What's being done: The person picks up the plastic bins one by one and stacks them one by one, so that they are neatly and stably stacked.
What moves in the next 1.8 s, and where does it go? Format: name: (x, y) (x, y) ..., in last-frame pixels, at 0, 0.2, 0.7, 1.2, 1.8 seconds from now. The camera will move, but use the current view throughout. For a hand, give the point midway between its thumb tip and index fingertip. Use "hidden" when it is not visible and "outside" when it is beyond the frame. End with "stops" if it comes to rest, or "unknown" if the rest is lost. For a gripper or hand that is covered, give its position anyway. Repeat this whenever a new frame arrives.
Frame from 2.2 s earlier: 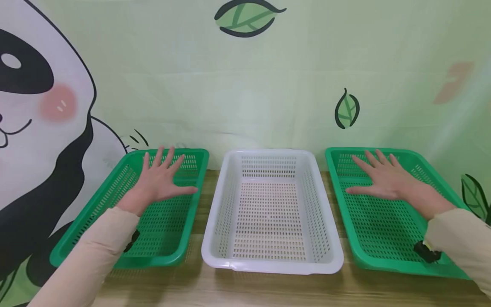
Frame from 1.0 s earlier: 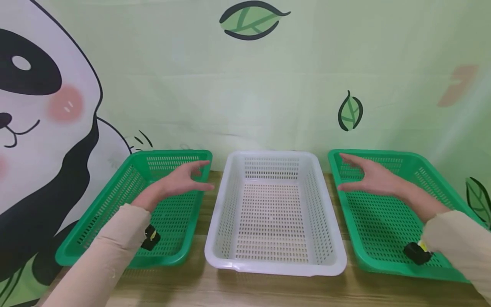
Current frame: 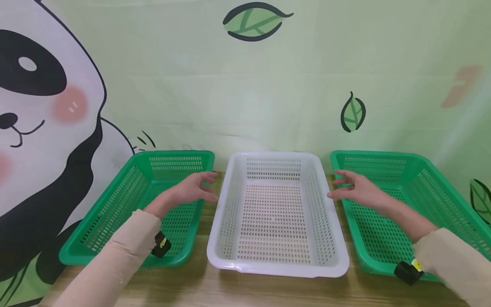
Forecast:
left hand: (217, 183) (217, 185) (222, 192) (222, 195) (219, 189)
right hand: (322, 179) (320, 181) (316, 187) (317, 191) (311, 189)

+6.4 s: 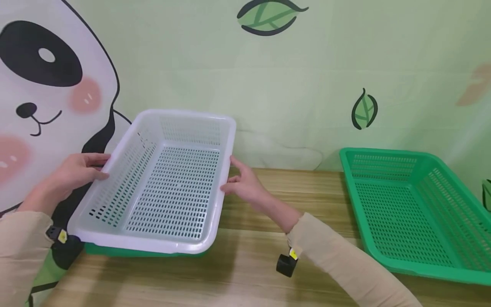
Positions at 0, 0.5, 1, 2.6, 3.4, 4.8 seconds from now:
white perforated plastic basket: (163, 181) (172, 190) (174, 191) (176, 201) (176, 200) (187, 200)
green perforated plastic basket: (166, 206) (166, 206) (166, 206) (166, 206) (176, 206) (187, 205)
right hand: (225, 170) (229, 174) (229, 175) (226, 182) (227, 184) (238, 184)

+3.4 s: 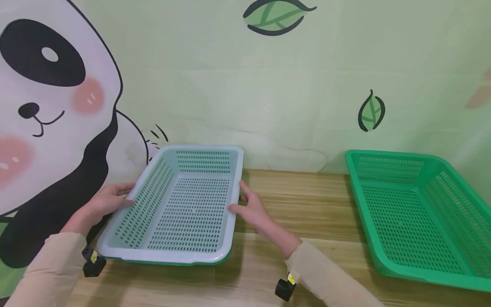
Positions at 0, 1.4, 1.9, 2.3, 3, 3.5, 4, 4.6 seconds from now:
white perforated plastic basket: (183, 205) (194, 204) (202, 203) (207, 203) (217, 202) (222, 201) stops
green perforated plastic basket: (183, 210) (194, 209) (202, 209) (207, 208) (217, 207) (222, 206) stops
left hand: (143, 190) (152, 188) (159, 188) (165, 186) (175, 184) (179, 184) (179, 183) (196, 158)
right hand: (233, 189) (243, 189) (250, 189) (255, 188) (265, 188) (270, 188) (269, 188) (281, 179)

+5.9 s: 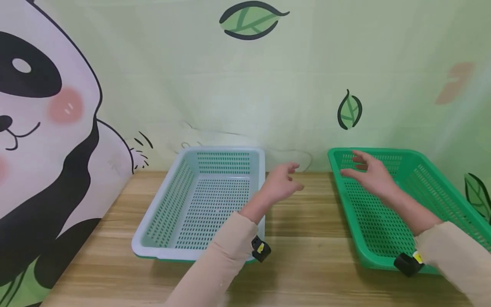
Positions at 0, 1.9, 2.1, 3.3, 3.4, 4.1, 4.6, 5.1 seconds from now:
green perforated plastic basket: (400, 211) (400, 211) (400, 211) (400, 211) (400, 210) (396, 201) (383, 196) (366, 190)
left hand: (294, 173) (346, 208) (346, 208) (347, 210) (347, 210) (339, 204) (324, 199) (306, 194)
right hand: (336, 158) (441, 191) (441, 196) (444, 199) (444, 198) (439, 189) (422, 183) (405, 175)

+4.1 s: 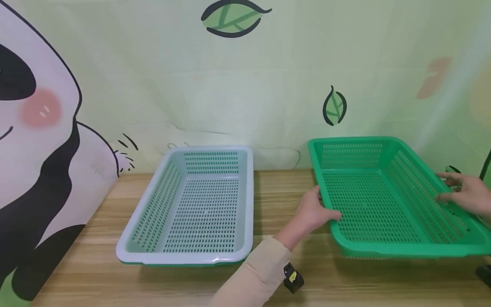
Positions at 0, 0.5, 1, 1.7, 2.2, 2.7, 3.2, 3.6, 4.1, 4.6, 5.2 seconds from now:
green perforated plastic basket: (379, 195) (366, 191) (350, 186) (327, 179) (314, 173) (293, 170) (270, 171) (245, 180) (243, 181) (218, 179) (214, 172)
left hand: (326, 200) (311, 196) (293, 191) (262, 175) (250, 171) (226, 169) (200, 170) (174, 178) (169, 179) (149, 177) (150, 172)
right hand: (420, 182) (404, 177) (388, 170) (368, 162) (359, 154) (345, 150) (326, 152) (307, 160) (304, 163) (284, 162) (270, 159)

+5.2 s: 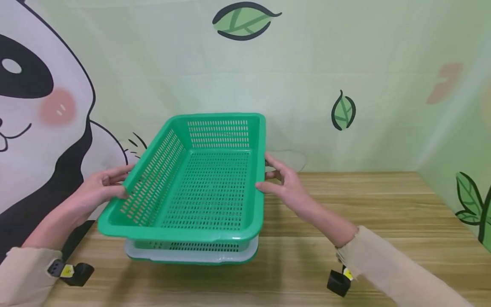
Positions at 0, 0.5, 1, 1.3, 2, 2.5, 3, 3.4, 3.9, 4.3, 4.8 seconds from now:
white perforated plastic basket: (202, 205) (202, 205) (202, 205) (202, 205) (202, 205) (202, 205) (202, 205) (200, 197) (200, 196) (205, 197) (213, 198)
green perforated plastic basket: (202, 210) (202, 210) (202, 210) (202, 210) (202, 210) (202, 210) (202, 210) (199, 201) (199, 200) (204, 201) (211, 202)
green perforated plastic basket: (199, 178) (199, 182) (199, 183) (199, 184) (200, 184) (200, 188) (201, 193) (201, 194) (201, 194) (206, 195) (214, 195)
left hand: (138, 176) (142, 181) (146, 182) (148, 182) (150, 183) (151, 186) (153, 189) (153, 190) (152, 190) (157, 190) (163, 191)
right hand: (255, 166) (253, 170) (253, 170) (252, 172) (253, 174) (252, 177) (253, 182) (251, 184) (252, 186) (256, 186) (264, 186)

